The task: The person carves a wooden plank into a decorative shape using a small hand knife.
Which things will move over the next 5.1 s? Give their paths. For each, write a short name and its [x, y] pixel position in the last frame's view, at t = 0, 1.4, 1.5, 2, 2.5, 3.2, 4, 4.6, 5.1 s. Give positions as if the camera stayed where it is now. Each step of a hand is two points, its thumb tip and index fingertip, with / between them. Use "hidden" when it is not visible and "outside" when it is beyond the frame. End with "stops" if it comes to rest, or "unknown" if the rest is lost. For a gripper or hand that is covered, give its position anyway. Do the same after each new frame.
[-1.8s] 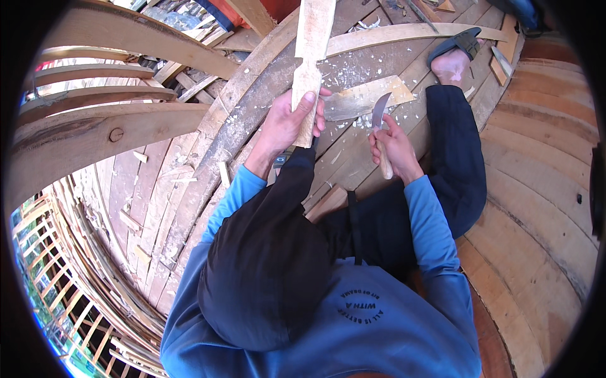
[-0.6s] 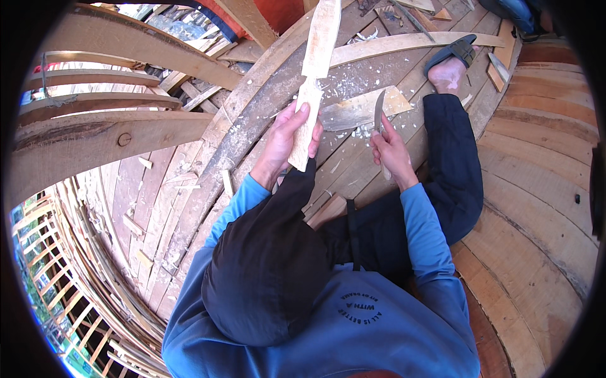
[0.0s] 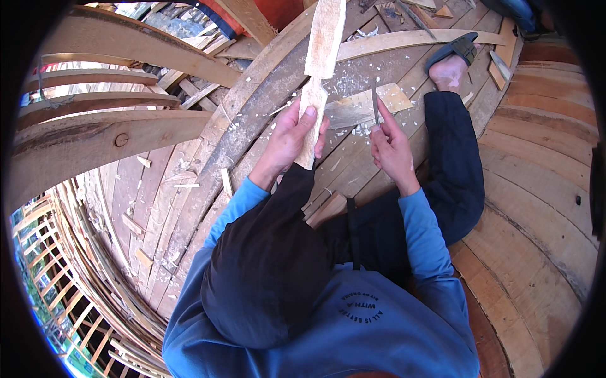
notched pale wooden plank: [317, 76] [306, 78] [308, 79] [310, 79] [300, 74] [311, 82] [296, 82] [288, 82] [302, 86]
small curved knife with wooden handle: [378, 124] [356, 119] [355, 120] [362, 121] [346, 113] [369, 121] [371, 112] [370, 121] [376, 120]
left hand: [313, 104]/[325, 102] [314, 127]/[307, 125] [318, 130]/[314, 120] [328, 122]/[313, 100] [307, 113]/[292, 98] [300, 101]/[323, 120] [273, 99]/[297, 141] [305, 138]/[302, 122] [302, 117]/[311, 132]
right hand: [373, 129]/[377, 100] [361, 130]/[351, 98] [361, 131]/[350, 101] [369, 132]/[359, 103] [354, 131]/[341, 97] [365, 131]/[358, 94] [373, 131]/[367, 96] [370, 135]/[361, 100] [376, 132]/[369, 97]

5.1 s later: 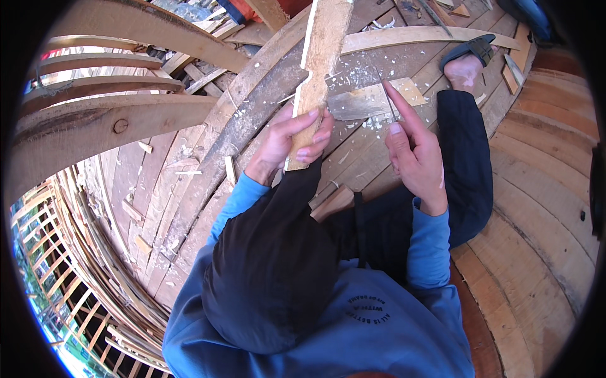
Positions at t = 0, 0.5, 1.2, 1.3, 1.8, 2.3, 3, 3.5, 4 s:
notched pale wooden plank: [317, 74] [333, 72] [300, 71] [303, 73] [305, 74] [310, 79] [313, 87] [310, 88] [307, 88]
small curved knife with wooden handle: [394, 115] [414, 117] [341, 112] [337, 108] [324, 108] [327, 114] [329, 121] [325, 115] [325, 129]
left hand: [316, 107]/[325, 124] [327, 110]/[333, 107] [307, 97]/[305, 104] [307, 96]/[304, 103] [306, 104]/[303, 107] [307, 109]/[302, 111] [308, 119]/[305, 121] [312, 121]/[307, 125] [307, 118]/[306, 122]
right hand: [392, 127]/[388, 91] [411, 130]/[407, 92] [361, 141]/[344, 98] [358, 138]/[340, 96] [350, 139]/[328, 95] [351, 143]/[331, 105] [345, 148]/[331, 115] [343, 144]/[331, 112] [347, 154]/[331, 125]

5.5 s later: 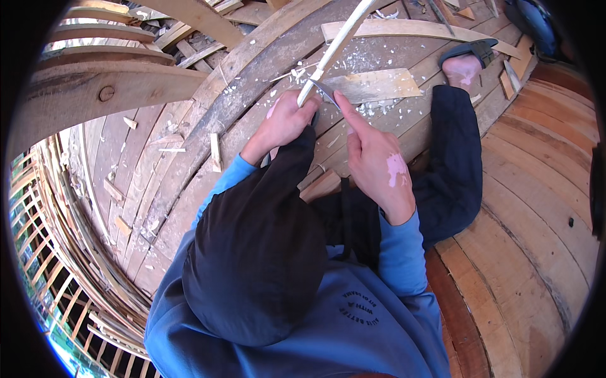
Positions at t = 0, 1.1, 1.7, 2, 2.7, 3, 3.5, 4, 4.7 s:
notched pale wooden plank: [322, 66] [317, 72] [309, 68] stops
small curved knife with wooden handle: [335, 100] [330, 108] [324, 101] [326, 97] [331, 105] [332, 102] [327, 103] [326, 102] [324, 110]
left hand: [318, 99]/[311, 114] [307, 101]/[303, 102] [304, 100]/[299, 104] [305, 99]/[300, 103] [304, 97]/[300, 101] [303, 96]/[298, 100] [303, 96]/[299, 101] [306, 98]/[300, 104] [302, 101]/[291, 105]
right hand: [356, 136]/[340, 94] [350, 139]/[336, 100] [338, 140]/[331, 100] [339, 134]/[335, 95] [351, 137]/[337, 96] [350, 136]/[339, 101] [346, 134]/[333, 96] [339, 139]/[333, 103] [335, 143]/[330, 103]

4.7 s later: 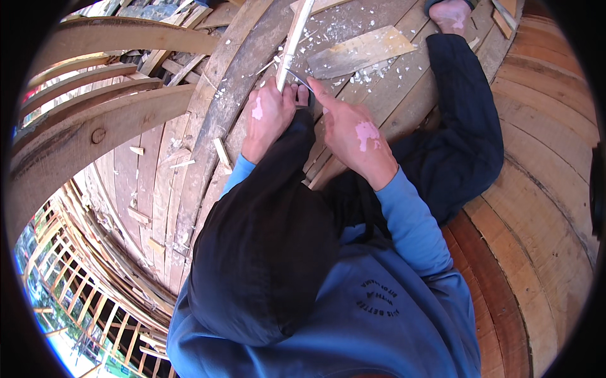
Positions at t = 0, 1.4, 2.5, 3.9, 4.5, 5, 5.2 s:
left hand: [290, 85]/[281, 91] [295, 82]/[291, 90] [294, 85]/[286, 92] [291, 89]/[284, 95] [295, 95]/[300, 100] [294, 96]/[300, 103] [295, 97]/[304, 105]

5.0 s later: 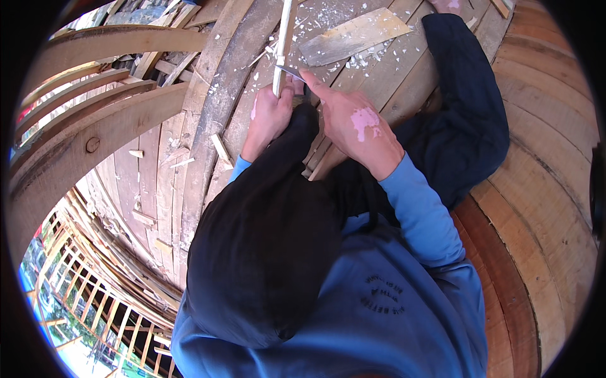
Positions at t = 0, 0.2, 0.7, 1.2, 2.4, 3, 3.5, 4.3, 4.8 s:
small curved knife with wooden handle: [303, 78] [303, 77] [306, 76] [307, 67] [306, 78] [302, 80] [302, 78] [309, 81] [307, 68]
left hand: [288, 85]/[294, 91] [288, 86]/[298, 93] [290, 80]/[293, 90] [290, 75]/[291, 91] [288, 79]/[285, 84] [279, 83]/[273, 86] [286, 83]/[283, 90] [289, 82]/[282, 89] [291, 80]/[290, 87]
right hand: [331, 108]/[309, 75] [330, 103]/[310, 74] [332, 111]/[313, 75] [330, 100]/[313, 64] [332, 108]/[315, 78] [325, 107]/[305, 72] [326, 102]/[307, 76] [339, 107]/[314, 73] [326, 100]/[310, 68]

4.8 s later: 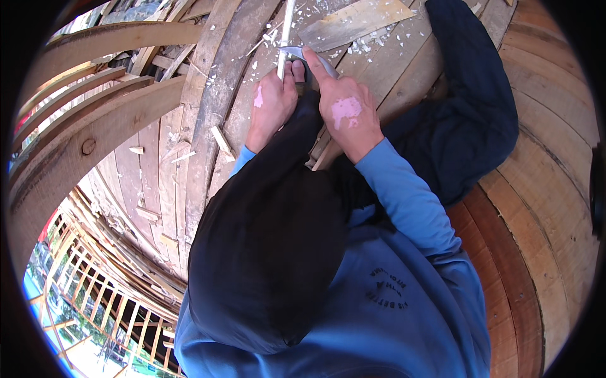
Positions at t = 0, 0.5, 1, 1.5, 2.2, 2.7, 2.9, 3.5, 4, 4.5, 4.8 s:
notched pale wooden plank: [285, 40] [293, 36] [301, 28] [297, 25] [278, 30] [274, 31] [276, 32] [282, 34] [276, 35] [287, 30] [293, 26]
small curved knife with wooden handle: [307, 55] [353, 59] [368, 56] [321, 58] [300, 48] [295, 52] [299, 56] [301, 53] [320, 38] [384, 67] [373, 62]
left hand: [291, 67]/[291, 75] [304, 62]/[298, 88] [304, 61]/[292, 76] [296, 63]/[284, 68] [283, 65]/[274, 72] [282, 60]/[280, 69] [283, 62]/[276, 70] [286, 69]/[277, 75] [289, 61]/[296, 78] [281, 52]/[308, 68] [274, 45]/[301, 62]
right hand: [328, 87]/[310, 54] [349, 67]/[348, 32] [376, 72]/[360, 37] [346, 81]/[319, 45] [330, 84]/[305, 45] [324, 79]/[296, 41] [332, 81]/[297, 46] [327, 81]/[306, 51] [328, 64]/[321, 25] [381, 59]/[368, 40] [369, 61]/[362, 36]

